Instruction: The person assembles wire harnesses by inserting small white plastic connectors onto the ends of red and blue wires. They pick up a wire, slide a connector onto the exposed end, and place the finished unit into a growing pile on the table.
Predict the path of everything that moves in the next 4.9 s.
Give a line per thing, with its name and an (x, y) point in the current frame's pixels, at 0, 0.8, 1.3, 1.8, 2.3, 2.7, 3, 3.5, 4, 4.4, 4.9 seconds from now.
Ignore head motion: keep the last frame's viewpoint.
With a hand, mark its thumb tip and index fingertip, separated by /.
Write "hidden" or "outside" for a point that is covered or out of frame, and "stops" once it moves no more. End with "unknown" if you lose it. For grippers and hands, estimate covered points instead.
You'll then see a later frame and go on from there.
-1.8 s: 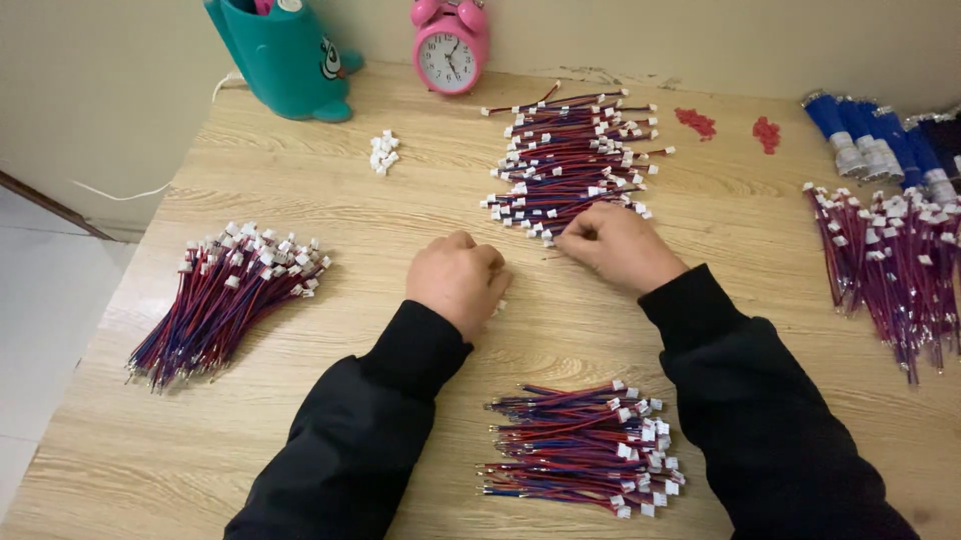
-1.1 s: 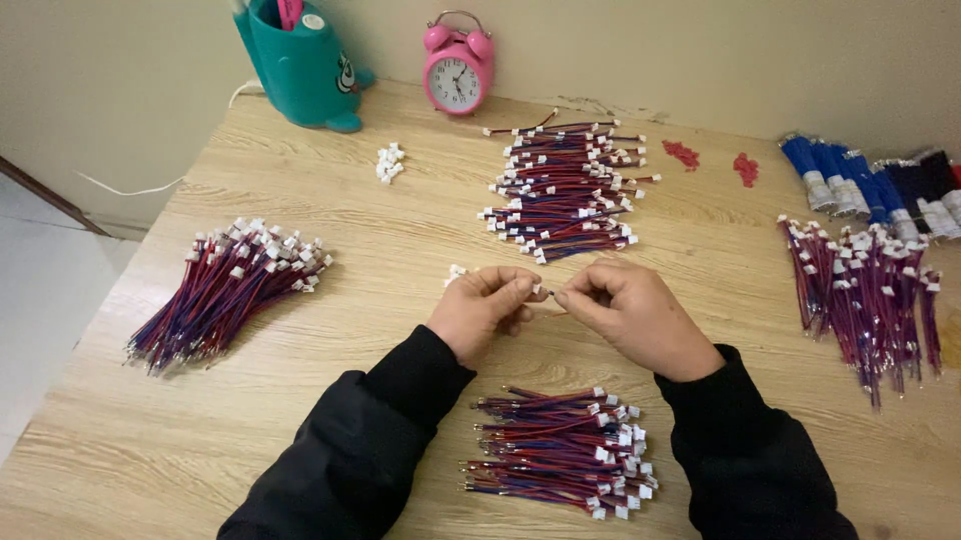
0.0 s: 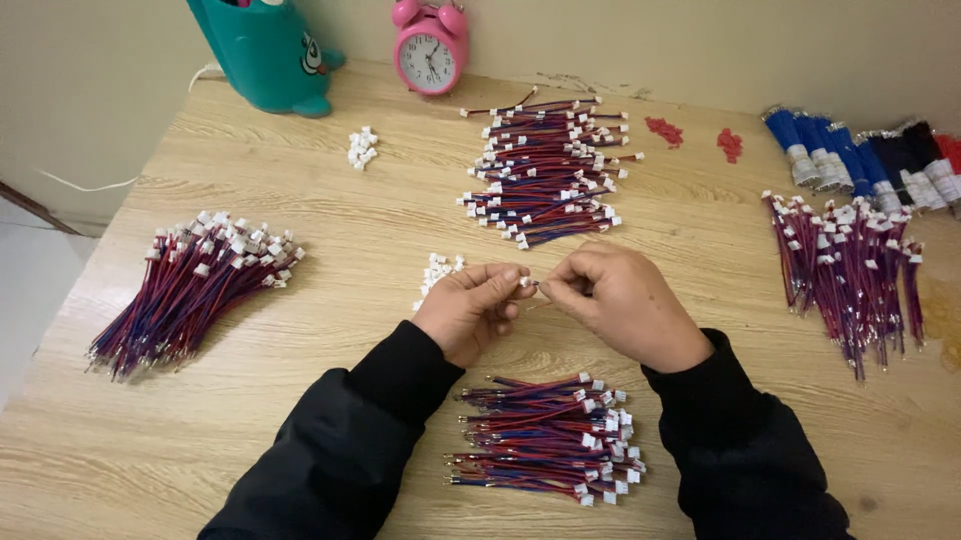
right hand: (549, 289)/(555, 290) (546, 286)/(555, 289) (551, 295)/(558, 295) (549, 300)/(552, 298) (546, 295)/(547, 295) (548, 292)/(549, 293) (549, 290)/(548, 294) (546, 292)/(548, 296) (539, 290)/(540, 291) (548, 287)/(544, 296) (537, 292)/(536, 295)

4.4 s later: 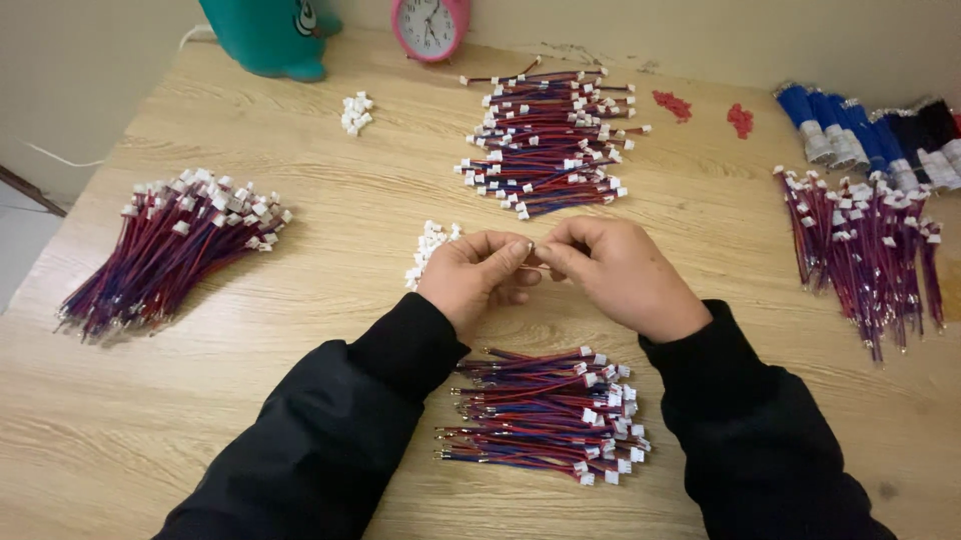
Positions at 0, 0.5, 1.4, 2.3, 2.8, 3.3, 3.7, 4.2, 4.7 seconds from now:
red and blue wire pair: (538, 260) (533, 257) (526, 245) (528, 242) (529, 243) (524, 242) (553, 214) (567, 209) (567, 209)
small white plastic connector: (530, 246) (527, 245) (517, 239) (514, 240) (516, 240) (517, 241) (521, 221) stops
red and blue wire pair: hidden hidden hidden hidden hidden hidden hidden (538, 354) (586, 306)
left hand: (525, 246)/(528, 250) (524, 247)/(530, 251) (511, 231)/(515, 239) (509, 235)/(506, 223) (512, 235)/(510, 224) (512, 236)/(509, 225) (514, 239)/(509, 213) (538, 266)/(540, 241) (574, 315)/(579, 305)
right hand: (546, 249)/(542, 259) (535, 254)/(533, 258) (524, 255)/(526, 250) (540, 243)/(545, 247) (540, 239)/(542, 248) (524, 245)/(532, 243) (556, 228)/(552, 224) (576, 361)/(584, 350) (600, 315)/(589, 302)

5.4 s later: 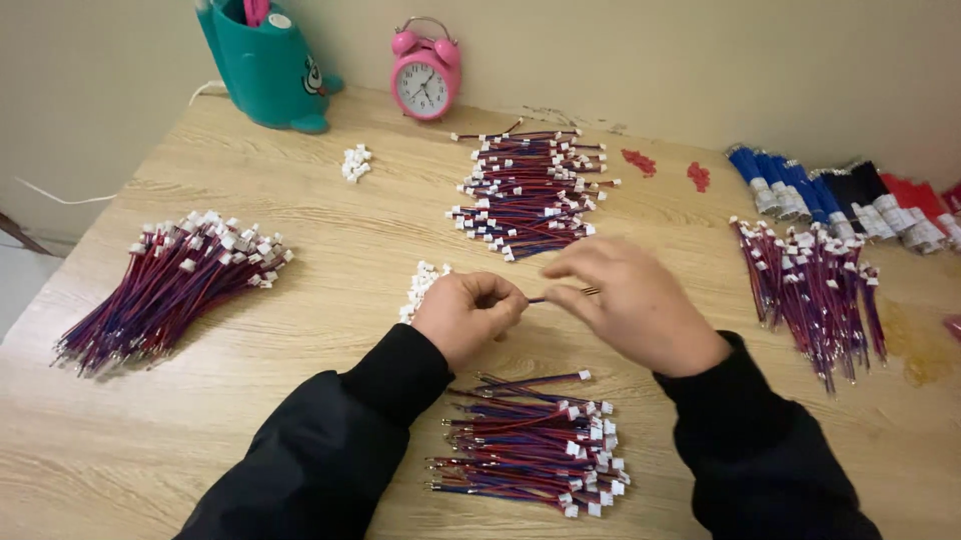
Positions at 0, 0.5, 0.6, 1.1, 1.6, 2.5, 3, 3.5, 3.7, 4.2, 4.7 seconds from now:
red and blue wire pair: (538, 300) (532, 281) (531, 281) (526, 273) (520, 269) (522, 273) (528, 277) (520, 280) (520, 286) (512, 296) (516, 295)
left hand: (521, 308)/(523, 306) (518, 284)/(520, 282) (517, 284)/(520, 282) (512, 275)/(516, 274) (508, 270)/(513, 272) (508, 271)/(508, 272) (511, 276)/(512, 269) (509, 276)/(511, 272) (513, 282)/(509, 276) (466, 282)/(461, 265) (477, 292)/(474, 282)
right hand: (547, 292)/(541, 279) (547, 279)/(543, 287) (545, 276)/(542, 283) (542, 274)/(538, 275) (531, 269)/(524, 269) (535, 273)/(531, 278) (533, 274)/(527, 263) (525, 278)/(519, 276) (527, 283)/(524, 282) (524, 295)/(518, 298) (525, 296)/(518, 295)

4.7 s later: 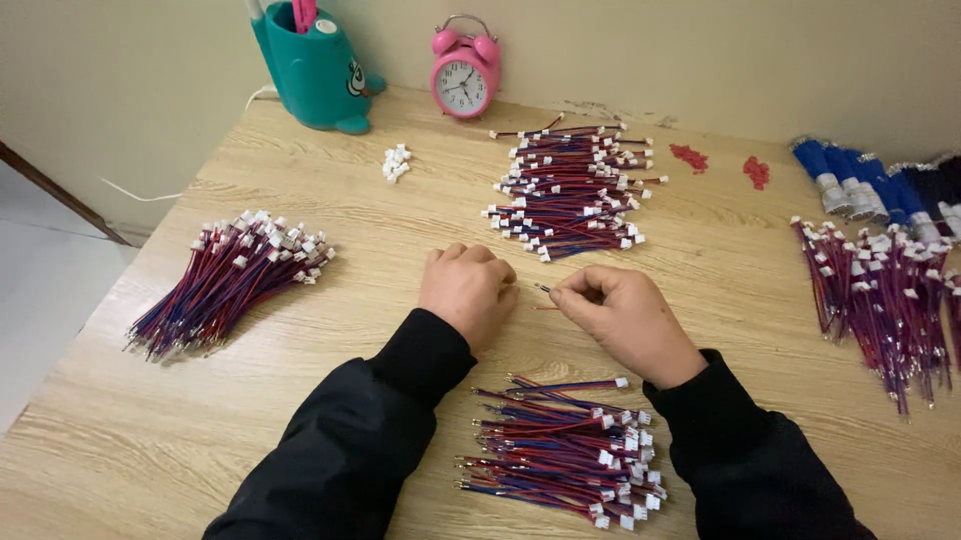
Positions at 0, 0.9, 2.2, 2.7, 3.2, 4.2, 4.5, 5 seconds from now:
left hand: (511, 292)/(509, 282) (538, 274)/(550, 273) (542, 284)/(550, 278) (544, 282)/(550, 276) (543, 281)/(548, 279) (550, 288)/(551, 285) (545, 281)/(550, 278) (540, 278)/(548, 274)
right hand: (559, 298)/(552, 297) (572, 292)/(573, 296) (574, 301)/(578, 304) (571, 301)/(575, 303) (577, 299)/(578, 302) (569, 298)/(568, 293) (571, 288)/(571, 288) (573, 295)/(573, 297)

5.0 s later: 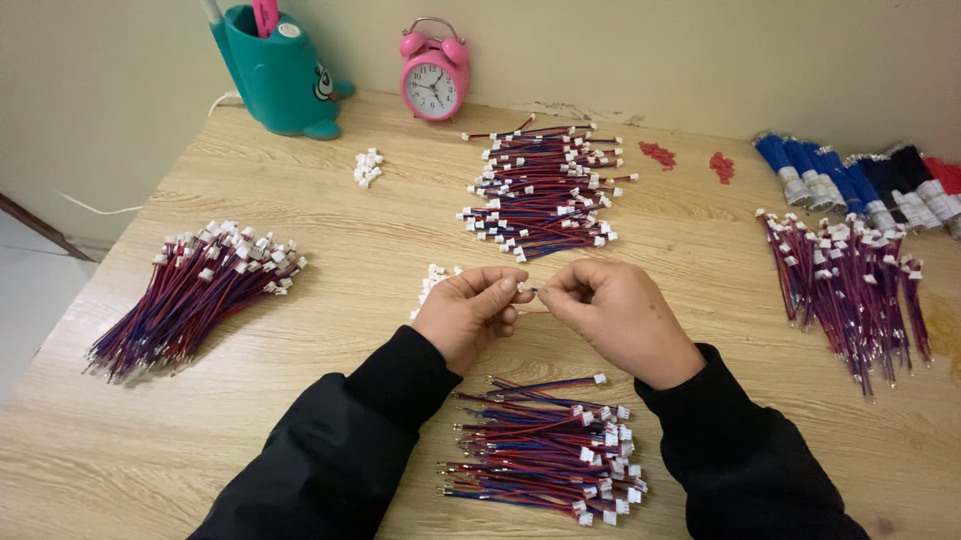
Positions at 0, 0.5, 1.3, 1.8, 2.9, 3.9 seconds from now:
right hand: (546, 296)/(547, 297) (547, 300)/(549, 299) (539, 292)/(534, 291) (532, 302)/(528, 299) (539, 284)/(542, 290) (531, 284)/(535, 295)

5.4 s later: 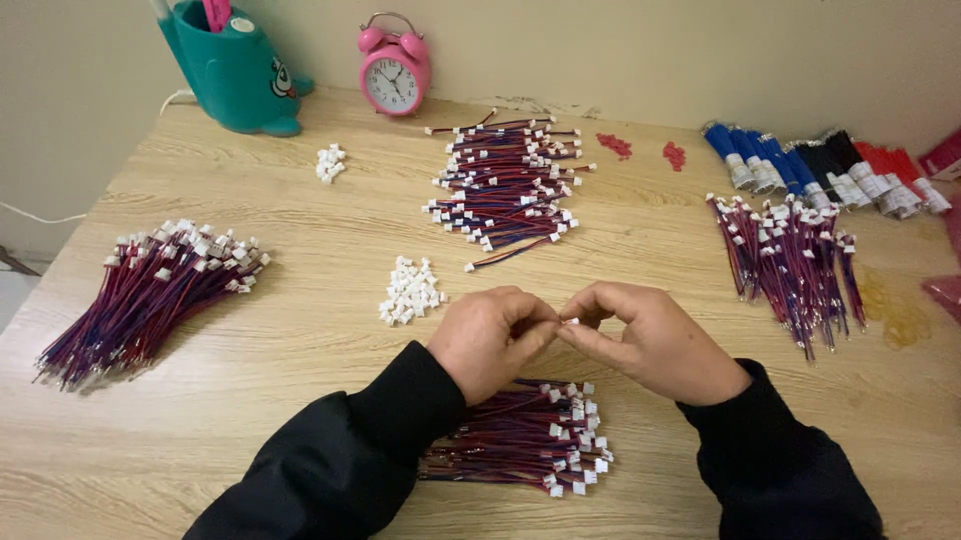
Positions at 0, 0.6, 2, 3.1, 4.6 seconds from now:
red and blue wire pair: (562, 322) (543, 293) (504, 266) (504, 297) (512, 291)
left hand: (553, 328)/(555, 322) (487, 297)/(489, 297) (487, 266)/(489, 269) (445, 282)/(445, 270) (486, 262)/(497, 270)
right hand: (568, 332)/(562, 323) (600, 296)/(599, 293) (523, 265)/(515, 267) (509, 291)/(509, 296) (514, 285)/(517, 290)

